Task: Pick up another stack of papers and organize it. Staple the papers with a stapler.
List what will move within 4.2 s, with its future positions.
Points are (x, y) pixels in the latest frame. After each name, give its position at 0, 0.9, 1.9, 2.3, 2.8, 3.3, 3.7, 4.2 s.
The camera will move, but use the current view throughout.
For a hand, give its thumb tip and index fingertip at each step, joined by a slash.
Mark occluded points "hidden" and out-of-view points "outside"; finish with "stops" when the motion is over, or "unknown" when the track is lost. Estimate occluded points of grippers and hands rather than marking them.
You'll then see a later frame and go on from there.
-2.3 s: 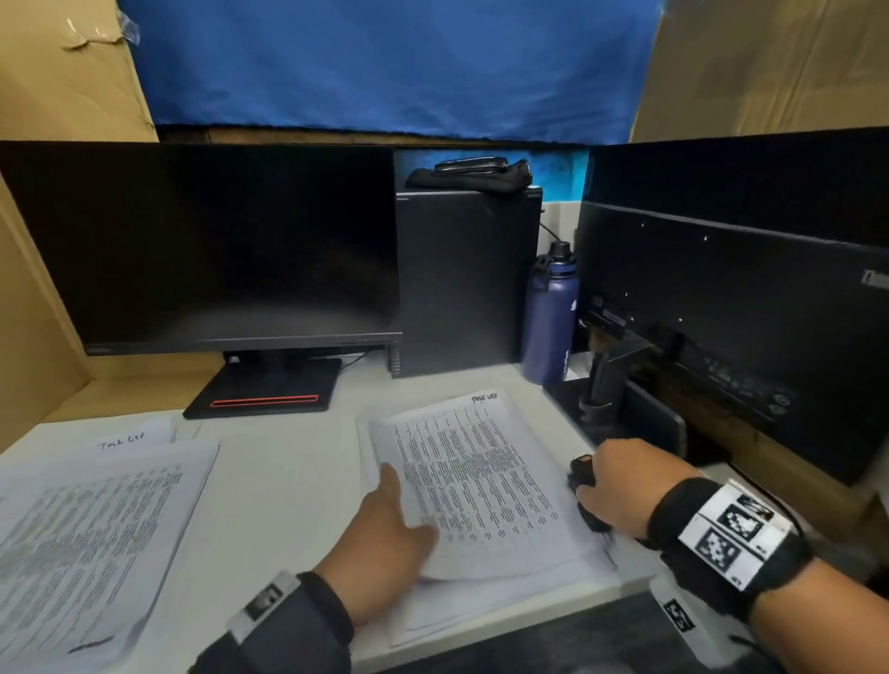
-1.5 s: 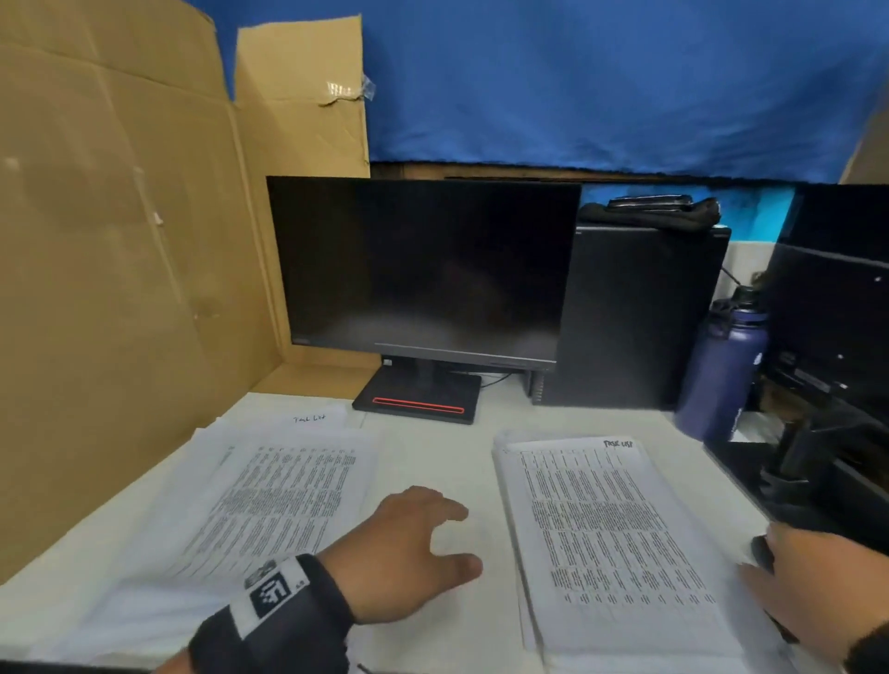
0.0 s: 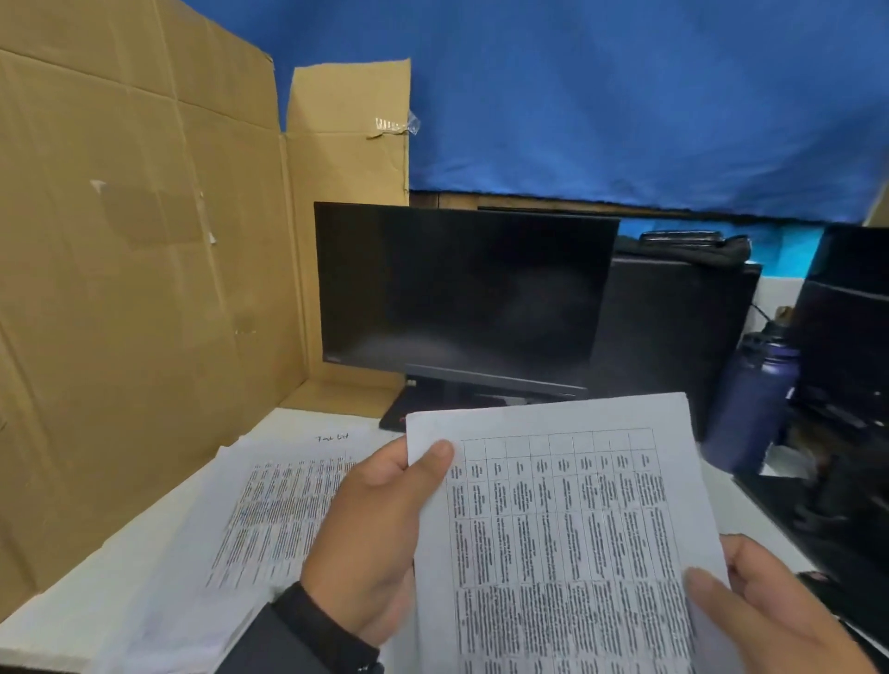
printed paper set with small corner label: (569, 570) (501, 615) outside outside outside outside outside outside
small black stapler: hidden (821, 641) outside outside (613, 663) (611, 673) (613, 655) (620, 664)
left hand: (444, 450)/(471, 448) (445, 482)/(456, 488) (552, 591)/(565, 584) (578, 610)/(572, 594) (556, 598)/(573, 590) (559, 600)/(576, 609) (559, 595)/(573, 612) (557, 591)/(578, 600)
right hand: (683, 588)/(667, 579) (851, 603)/(846, 596) outside/(568, 641) outside/(590, 673) outside/(594, 645) outside/(587, 669) outside/(582, 630) outside/(597, 655)

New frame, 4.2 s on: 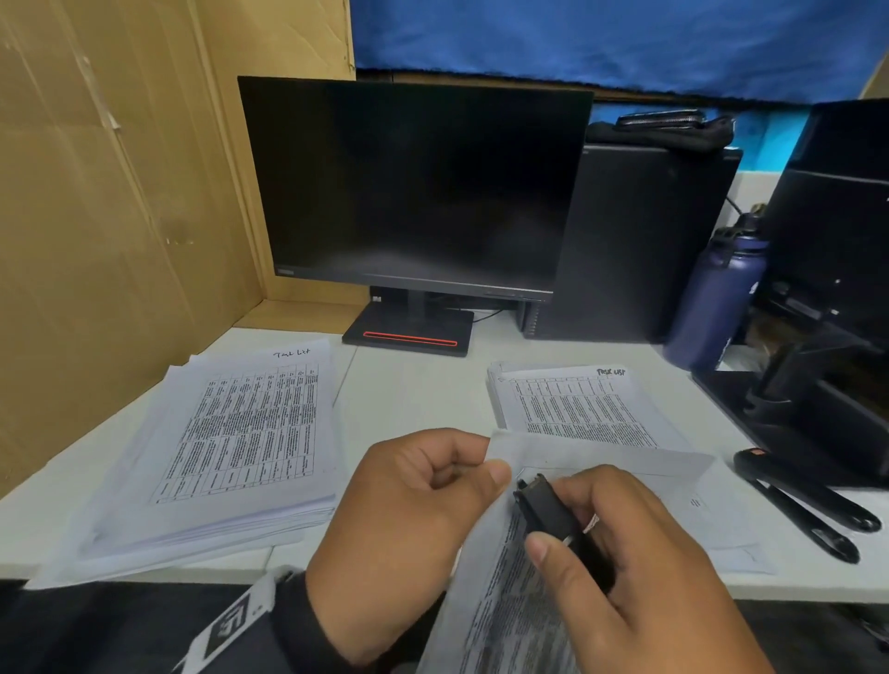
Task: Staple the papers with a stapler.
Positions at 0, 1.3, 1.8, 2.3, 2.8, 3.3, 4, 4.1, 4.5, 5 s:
printed paper set with small corner label: (503, 598) (519, 595) (514, 607) (509, 603) (519, 602) (488, 604) (488, 615) (484, 617) (490, 600) (481, 558)
small black stapler: (560, 525) (559, 525) (548, 530) (539, 531) (566, 535) (540, 547) (535, 564) (539, 565) (571, 542) (673, 496)
left hand: (504, 467)/(523, 472) (526, 491)/(524, 483) (512, 492)/(529, 507) (506, 491)/(518, 510) (537, 490)/(534, 521) (519, 486)/(523, 498) (498, 499)/(503, 525) (502, 501)/(505, 529) (467, 482)/(469, 518) (434, 450)/(452, 456)
right hand: (527, 564)/(539, 519) (533, 548)/(529, 506) (517, 561)/(522, 518) (519, 559)/(525, 531) (522, 576)/(546, 543) (518, 548)/(519, 532) (530, 547)/(502, 553) (525, 543)/(493, 543) (534, 543)/(544, 532) (652, 451)/(672, 456)

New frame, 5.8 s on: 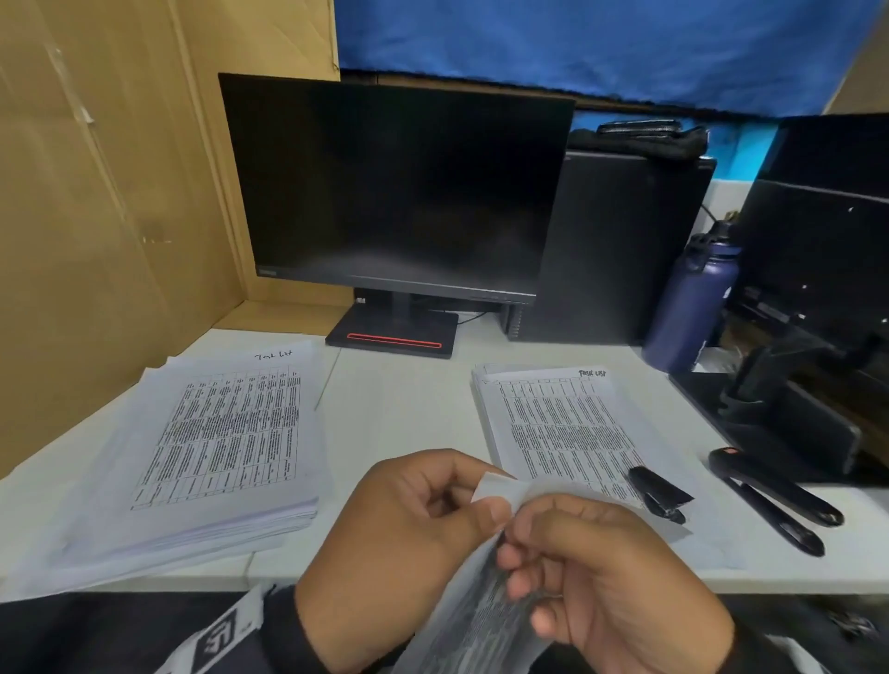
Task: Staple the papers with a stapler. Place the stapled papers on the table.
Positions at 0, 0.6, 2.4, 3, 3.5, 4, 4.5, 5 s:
printed paper set with small corner label: (479, 605) (482, 610) (369, 409) (441, 461) (526, 420) (470, 409) (474, 328) (458, 377)
left hand: (503, 510)/(517, 502) (501, 509)/(516, 494) (261, 259)/(263, 291) (319, 330)/(331, 321) (406, 418)/(438, 422) (466, 317)/(457, 323) (350, 336)/(377, 318) (370, 411)/(358, 363)
right hand: (509, 549)/(505, 553) (485, 563)/(502, 558) outside (518, 478)/(533, 414) (612, 421)/(601, 386) (505, 345)/(471, 308) (560, 306)/(557, 308) (502, 414)/(539, 357)

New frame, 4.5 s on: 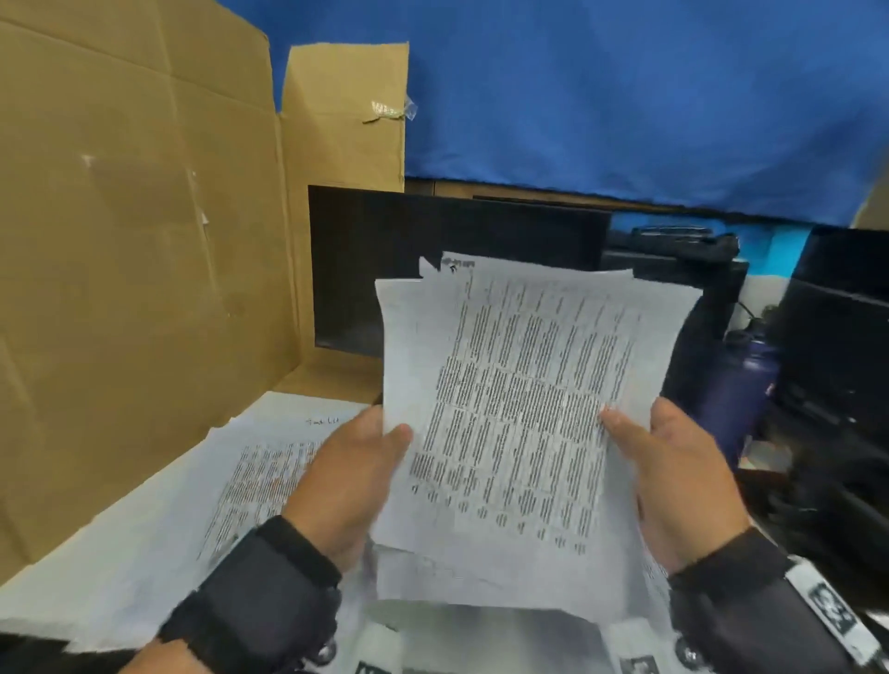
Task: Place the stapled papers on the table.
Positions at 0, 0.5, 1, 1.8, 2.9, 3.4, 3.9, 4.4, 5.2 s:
printed paper set with small corner label: (521, 424) (507, 469) (496, 469) (482, 446) (535, 569) (580, 668) outside outside (529, 509)
large black stapler with orange tab: (804, 609) (804, 609) (804, 609) (804, 609) (855, 564) (797, 547) (785, 552) (785, 523) (784, 572)
left hand: (410, 424)/(433, 409) (418, 493)/(411, 446) (398, 493)/(411, 466) (396, 491)/(412, 475) (436, 529)/(428, 564) (497, 584)/(475, 623) (510, 600)/(479, 638) (537, 615)/(514, 646) (457, 558)/(480, 544)
right hand: (602, 409)/(599, 410) (544, 506)/(581, 453) (554, 477)/(552, 457) (542, 487)/(531, 456) (808, 543)/(829, 567) outside/(813, 498) (854, 530)/(763, 510) (774, 497)/(760, 514) (676, 566)/(716, 591)

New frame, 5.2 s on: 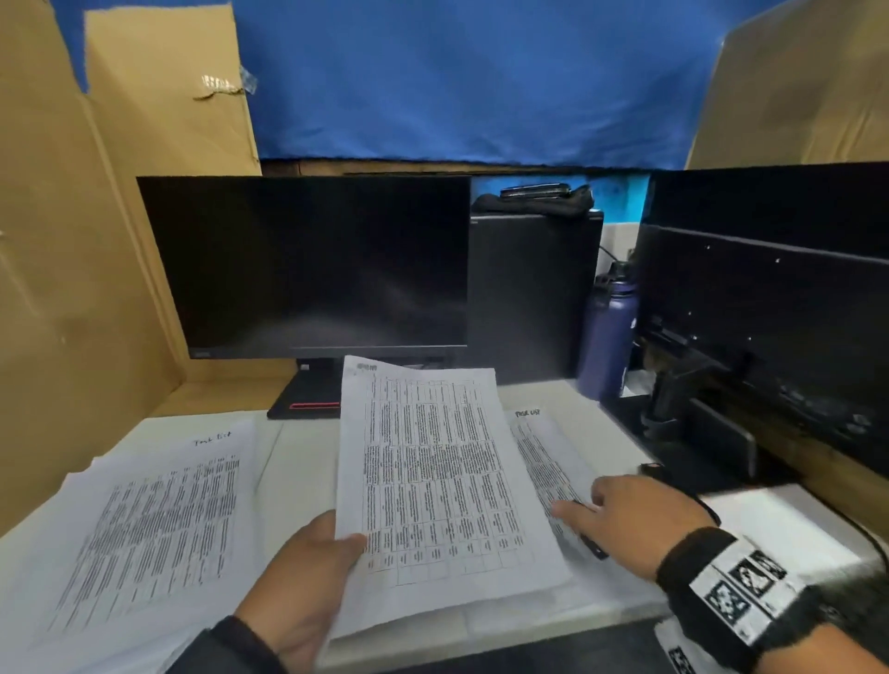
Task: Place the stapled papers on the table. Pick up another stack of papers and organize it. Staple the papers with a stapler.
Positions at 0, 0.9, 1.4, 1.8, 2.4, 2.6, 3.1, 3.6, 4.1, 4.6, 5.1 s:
printed paper set with small corner label: (433, 479) (425, 508) stops
printed paper set with handwritten Task List: (153, 535) (153, 535) (160, 538) (150, 530) (212, 518) (222, 517) (251, 531) (347, 465) (391, 519) (366, 575) (387, 647)
small black stapler: (590, 535) (594, 478) (453, 572) (451, 559) (431, 567) (428, 568) (452, 539) (464, 478) (545, 515) (555, 507) (443, 588)
left hand: (356, 546)/(379, 525) (301, 521)/(311, 503) (71, 578)/(51, 550) (37, 514)/(71, 512) (115, 548)/(112, 528) (153, 530)/(121, 517) (160, 501)/(170, 489) (215, 499)/(244, 451) (264, 423)/(296, 408) (261, 482)/(284, 478) (372, 566)/(403, 559)
right hand: (557, 499)/(596, 512) (583, 468)/(596, 488) (405, 582)/(419, 552) (414, 551)/(418, 539) (394, 557)/(398, 546) (390, 560)/(395, 551) (413, 575)/(416, 560) (403, 475)/(400, 446) (488, 554)/(474, 519) (530, 545)/(531, 474) (402, 626)/(383, 529)

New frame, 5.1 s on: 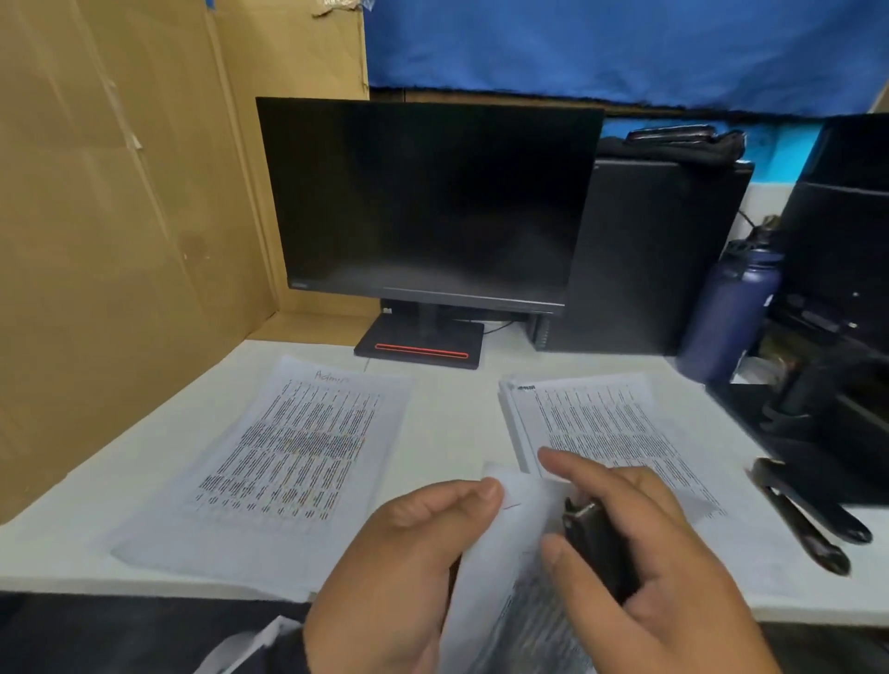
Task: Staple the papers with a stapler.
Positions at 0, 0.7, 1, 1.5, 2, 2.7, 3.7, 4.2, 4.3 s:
printed paper set with handwritten Task List: (514, 591) (555, 673) outside outside outside (531, 650) (488, 651) (480, 640) (487, 634)
small black stapler: (599, 546) (600, 566) (605, 570) (606, 575) (620, 569) (585, 573) (569, 578) (576, 571) (584, 553)
left hand: (506, 507)/(526, 507) (545, 524)/(564, 536) (555, 521)/(562, 538) (558, 538)/(563, 573) (577, 545)/(565, 573) (536, 520)/(542, 545) (518, 515)/(535, 529) (505, 513)/(534, 532) (497, 506)/(534, 524)
right hand: (537, 574)/(528, 471) (544, 574)/(583, 534) (543, 566)/(587, 548) (541, 569)/(600, 555) (564, 600)/(602, 534) (571, 517)/(515, 503) (560, 520)/(525, 516) (568, 513)/(519, 518) (579, 496)/(532, 505)

